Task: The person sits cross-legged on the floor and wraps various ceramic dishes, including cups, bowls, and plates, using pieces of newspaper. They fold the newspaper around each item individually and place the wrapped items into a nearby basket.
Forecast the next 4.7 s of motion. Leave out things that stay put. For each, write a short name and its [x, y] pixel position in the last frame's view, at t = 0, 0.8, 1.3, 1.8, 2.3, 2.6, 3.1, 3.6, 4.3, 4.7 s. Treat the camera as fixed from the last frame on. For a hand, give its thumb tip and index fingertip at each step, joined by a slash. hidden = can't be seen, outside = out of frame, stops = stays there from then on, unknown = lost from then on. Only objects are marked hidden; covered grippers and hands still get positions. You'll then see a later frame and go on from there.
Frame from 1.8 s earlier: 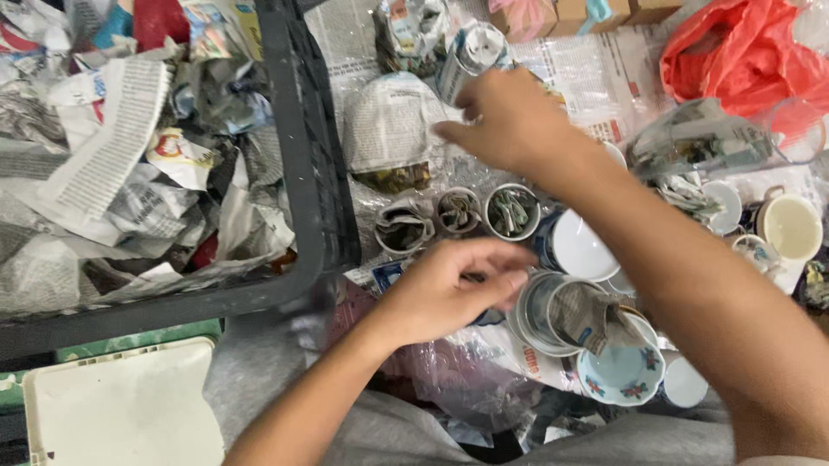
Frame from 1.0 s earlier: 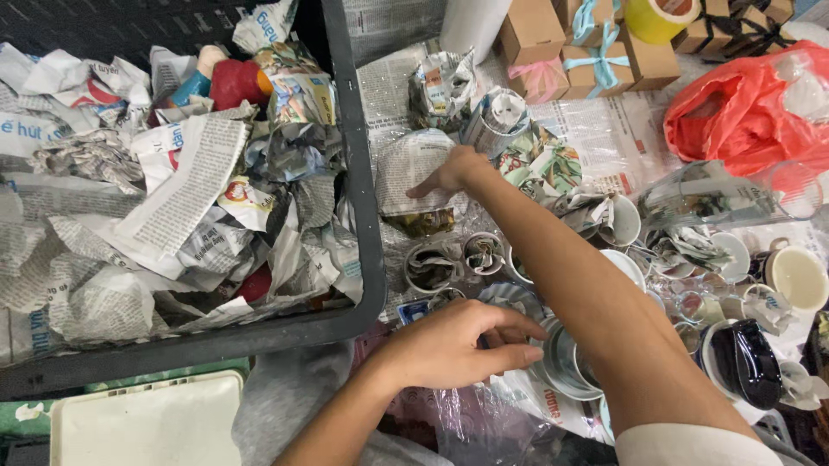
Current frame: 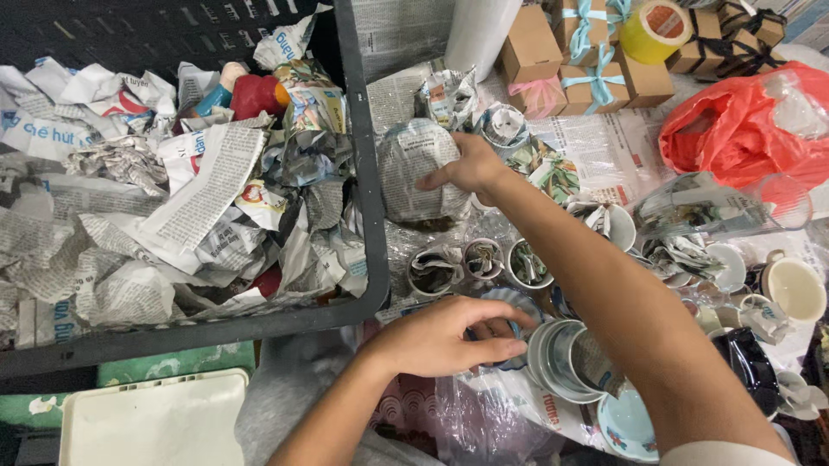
crumpled newspaper sheet: [422, 175] [567, 313] [588, 333] [586, 350] [591, 396] [606, 404] [627, 407] [645, 391] [621, 383] [677, 427]
left hand: [518, 351]/[531, 328] [507, 332]/[522, 293] [539, 374]/[543, 308] [529, 371]/[530, 305] [535, 409]/[543, 334] [549, 398]/[550, 340] [550, 364]/[546, 338] [537, 333]/[547, 329] [547, 365]/[542, 318] [559, 382]/[558, 334]
right hand: [422, 187]/[424, 155] [587, 395]/[585, 362] [608, 424]/[611, 387] [641, 465]/[648, 454] outside outside outside/[760, 454] outside [687, 451]/[711, 385] [813, 447]/[804, 411]

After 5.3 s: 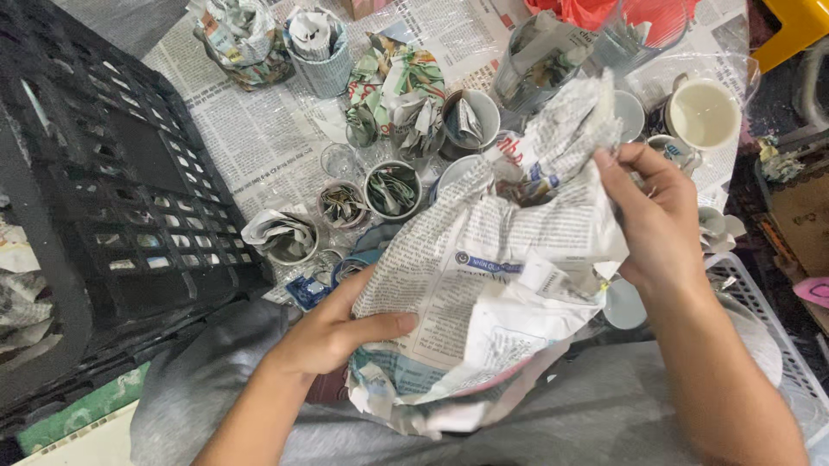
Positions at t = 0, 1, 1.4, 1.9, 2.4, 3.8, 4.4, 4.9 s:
crumpled newspaper sheet: [490, 272] [522, 289] [524, 255] [363, 270] [281, 238] [325, 419] [345, 420] [425, 250]
pink ceramic dish: hidden hidden hidden [467, 308] [506, 261] [262, 117] [283, 153] [266, 154]
left hand: [405, 326]/[420, 268] [393, 295]/[419, 274] [368, 264]/[416, 267] [358, 269]/[409, 258] [332, 275]/[362, 239] [344, 371]/[361, 348] [353, 359]/[368, 337] [306, 247]/[313, 221]
right hand: [605, 162]/[602, 167] [615, 292]/[693, 263] [519, 354]/[523, 289] [519, 288]/[517, 240] [579, 227]/[568, 203] [277, 82]/[279, 69] [307, 129]/[316, 127] [329, 106]/[332, 2]

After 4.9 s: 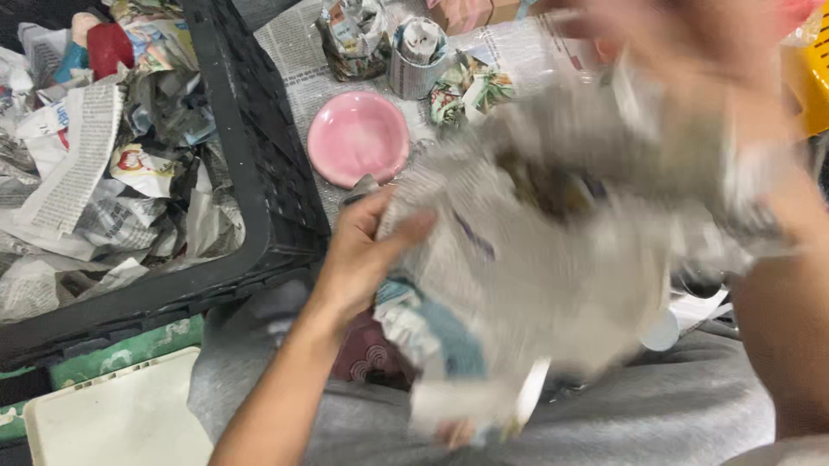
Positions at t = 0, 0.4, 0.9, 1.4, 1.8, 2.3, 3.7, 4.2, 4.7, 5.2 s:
crumpled newspaper sheet: [544, 246] [627, 206] [611, 248] [582, 255] [591, 236] [567, 295] [555, 278] [609, 231] [630, 305] [523, 361]
left hand: [431, 224]/[436, 202] [480, 245]/[463, 214] [510, 305]/[481, 207] [486, 284]/[496, 253] [504, 288]/[506, 210] [500, 298]/[496, 279] [503, 358]/[515, 284] [532, 328]/[534, 292] [534, 365]/[546, 349] [528, 295]/[553, 259]
right hand: [558, 97]/[564, 14] [630, 285]/[682, 198] [656, 283]/[646, 231] [637, 290]/[658, 239] [680, 279]/[720, 277] [628, 345]/[632, 281] [640, 292]/[638, 232] [666, 299]/[656, 273] [661, 325]/[643, 288] [689, 462]/[632, 454]

